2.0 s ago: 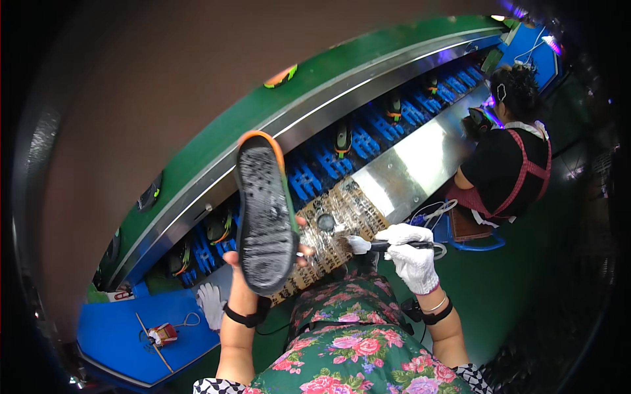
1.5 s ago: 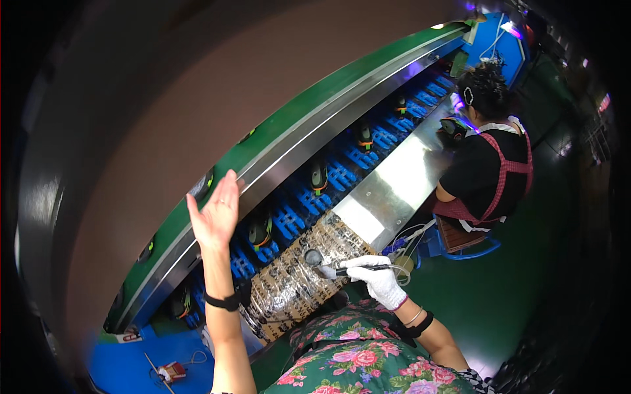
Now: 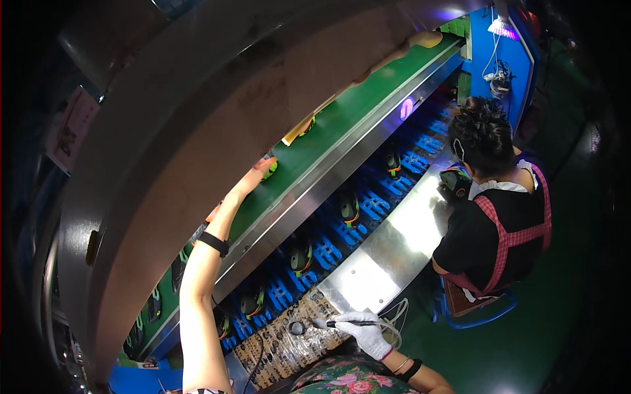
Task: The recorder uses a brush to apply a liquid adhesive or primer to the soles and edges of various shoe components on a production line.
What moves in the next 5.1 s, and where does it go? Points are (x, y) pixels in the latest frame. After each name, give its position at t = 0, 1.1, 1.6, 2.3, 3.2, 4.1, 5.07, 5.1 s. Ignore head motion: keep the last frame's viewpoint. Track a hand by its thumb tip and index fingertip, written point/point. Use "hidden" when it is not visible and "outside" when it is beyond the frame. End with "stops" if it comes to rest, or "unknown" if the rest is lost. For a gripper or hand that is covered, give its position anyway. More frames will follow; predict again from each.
glue brush with black handle and tube: (337, 323) (354, 310) (336, 316) (332, 319) (342, 305) (331, 308) (272, 320) (272, 320)
black shoe sole with orange and green trim: (214, 212) (214, 212) (195, 246) (226, 213) (319, 114) (251, 293) (265, 332) (263, 333)
black shoe sole with orange and green trim: (267, 167) (335, 128) (288, 154) (288, 154) (288, 154) (288, 154) hidden hidden
left hand: (265, 166)/(258, 161) (335, 125)/(335, 113) (213, 241)/(190, 222) (235, 219)/(228, 214) (323, 118)/(321, 120) (248, 306)/(248, 287) (254, 327)/(284, 322) (253, 327)/(281, 320)
right hand: (339, 326)/(336, 322) (351, 314)/(350, 309) (340, 318)/(338, 311) (334, 321)/(330, 316) (343, 306)/(341, 301) (333, 306)/(331, 301) (276, 325)/(274, 314) (277, 326)/(275, 315)

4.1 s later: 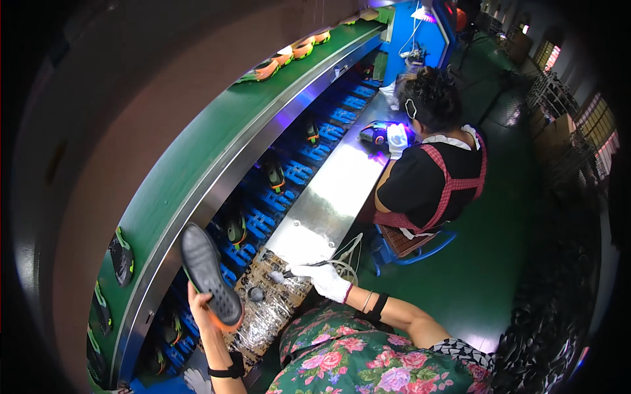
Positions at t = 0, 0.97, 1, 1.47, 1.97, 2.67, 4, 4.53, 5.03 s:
glue brush with black handle and tube: (294, 273) (249, 299) (250, 299) (238, 286) (230, 307) (234, 318) (253, 331) (257, 327) (263, 323)
black shoe sole with orange and green trim: (210, 276) (257, 313) (257, 313) (255, 306) (252, 296) (242, 298) (221, 299) (215, 297) (209, 295)
left hand: (206, 294)/(198, 272) (220, 316)/(256, 299) (221, 316)/(253, 298) (227, 317)/(254, 290) (223, 318)/(251, 292) (219, 317)/(248, 295) (204, 309)/(242, 297) (191, 310)/(232, 291) (182, 318)/(226, 287)
right hand: (296, 270)/(292, 266) (257, 303)/(249, 291) (258, 303)/(251, 292) (257, 314)/(245, 301) (259, 322)/(246, 311) (255, 329)/(242, 321) (270, 339)/(259, 332) (274, 336)/(267, 332) (275, 331)/(268, 325)

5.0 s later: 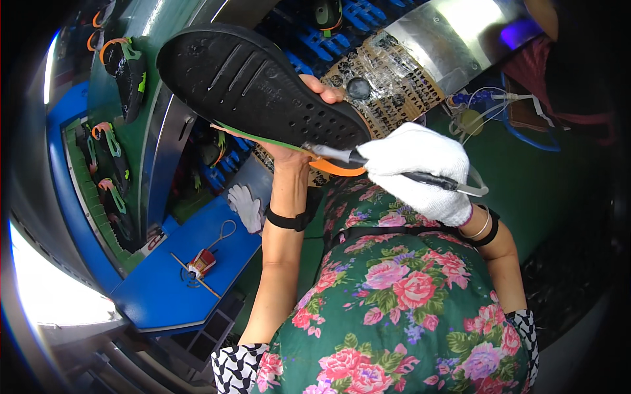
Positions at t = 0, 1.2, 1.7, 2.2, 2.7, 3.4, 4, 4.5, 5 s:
glue brush with black handle and tube: (359, 160) (367, 162) (370, 161) (385, 151) (383, 146) (372, 154) (368, 145) (391, 98) (392, 118)
black shoe sole with orange and green trim: (266, 97) (268, 84) (278, 81) (281, 77) (295, 73) (348, 77) (372, 82) (368, 98) (358, 106)
left hand: (215, 140)/(300, 81) (220, 123)/(314, 71) (230, 121)/(324, 69) (243, 111)/(329, 68) (260, 83)/(338, 68) (243, 70)/(371, 49) (320, 48)/(378, 70) (346, 85)/(376, 79) (310, 102)/(361, 89)
right hand: (376, 179)/(369, 168) (386, 187)/(377, 180) (387, 189)/(378, 178) (406, 172)/(403, 165) (398, 170)/(390, 157) (390, 184)/(377, 172) (392, 170)/(382, 166) (410, 108)/(403, 94) (409, 134)/(406, 121)

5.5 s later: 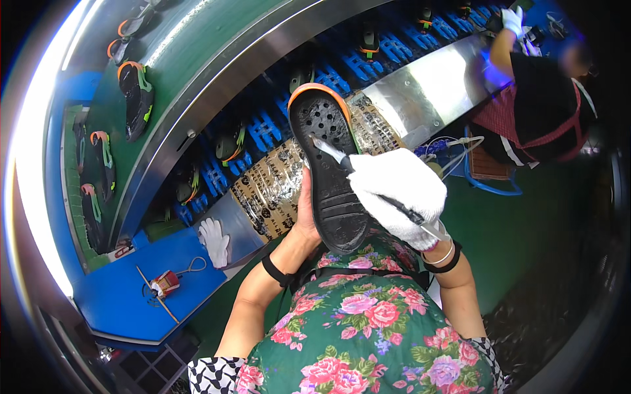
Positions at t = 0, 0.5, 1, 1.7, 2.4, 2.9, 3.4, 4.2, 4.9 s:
glue brush with black handle and tube: (349, 164) (328, 150) (308, 185) (318, 191) (334, 188) (325, 217) (326, 224) (376, 123) (425, 160)
black shoe sole with orange and green trim: (328, 169) (320, 169) (308, 154) (277, 139) (278, 135) (297, 129) (319, 135) (338, 146) (270, 140)
left hand: (296, 164)/(348, 154) (291, 173)/(341, 161) (280, 159)/(334, 142) (266, 146)/(311, 117) (249, 141)/(310, 109) (251, 134)/(329, 116) (269, 121)/(334, 122) (309, 136)/(356, 144) (233, 148)/(288, 134)
right hand: (365, 191)/(361, 177) (343, 193)/(333, 171) (333, 207)/(324, 192) (339, 210)/(332, 200) (349, 210)/(345, 198) (345, 235)/(337, 229) (350, 238)/(335, 228) (382, 135)/(380, 124) (442, 167)/(444, 154)

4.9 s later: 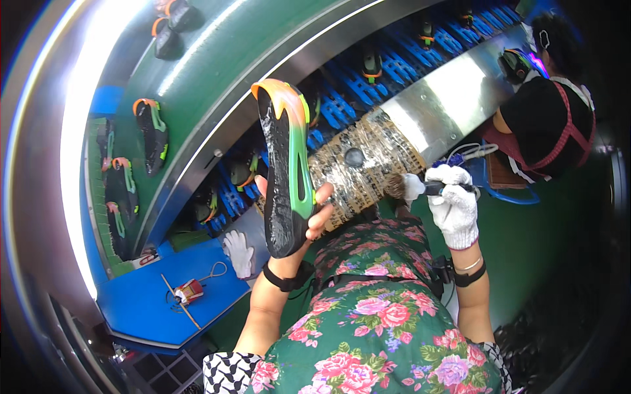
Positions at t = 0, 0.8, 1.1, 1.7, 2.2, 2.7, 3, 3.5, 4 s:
glue brush with black handle and tube: (430, 187) (404, 180) (406, 182) (425, 157) (429, 141) (433, 130) (440, 129) (354, 156) (357, 166)
black shoe sole with orange and green trim: (286, 169) (218, 75) (222, 52) stops
black shoe sole with orange and green trim: hidden hidden hidden outside outside (315, 25) (284, 91) (305, 173) (294, 190)
left hand: (252, 177)/(300, 168) (163, 106)/(226, 52) (199, 81)/(248, 47) outside outside (297, 109)/(306, 88) (303, 148)/(329, 117) (314, 196)/(343, 172) (289, 167)/(345, 170)
right hand: (446, 194)/(448, 181) (415, 182)/(413, 173) (417, 184)/(413, 176) (433, 161)/(431, 153) (439, 145)/(437, 140) (444, 139)/(439, 131) (454, 131)/(451, 120) (369, 163)/(363, 145) (372, 173)/(362, 160)

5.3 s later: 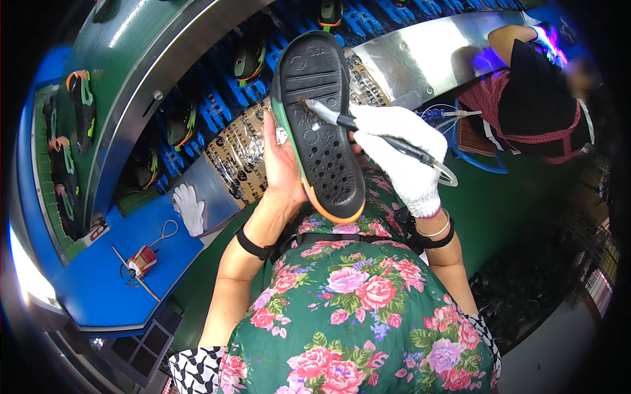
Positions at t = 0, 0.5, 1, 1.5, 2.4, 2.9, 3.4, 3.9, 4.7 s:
glue brush with black handle and tube: (348, 122) (349, 109) (360, 114) (359, 129) (350, 118) (321, 134) (331, 143) (331, 152) (349, 166)
black shoe sole with orange and green trim: (318, 128) (327, 121) (336, 133) (329, 136) (323, 142) (310, 130) (298, 119) (298, 109) (296, 103)
left hand: (260, 114)/(332, 106) (262, 104)/(329, 90) (277, 106)/(342, 104) (265, 121)/(330, 101) (278, 137)/(332, 111) unknown
right hand: (366, 139)/(363, 121) (364, 129)/(364, 115) (372, 129)/(371, 108) (377, 152)/(375, 133) (367, 164)/(359, 138) (340, 177)/(322, 160) (353, 171)/(346, 157) (347, 185)/(337, 172) (364, 188)/(362, 173)

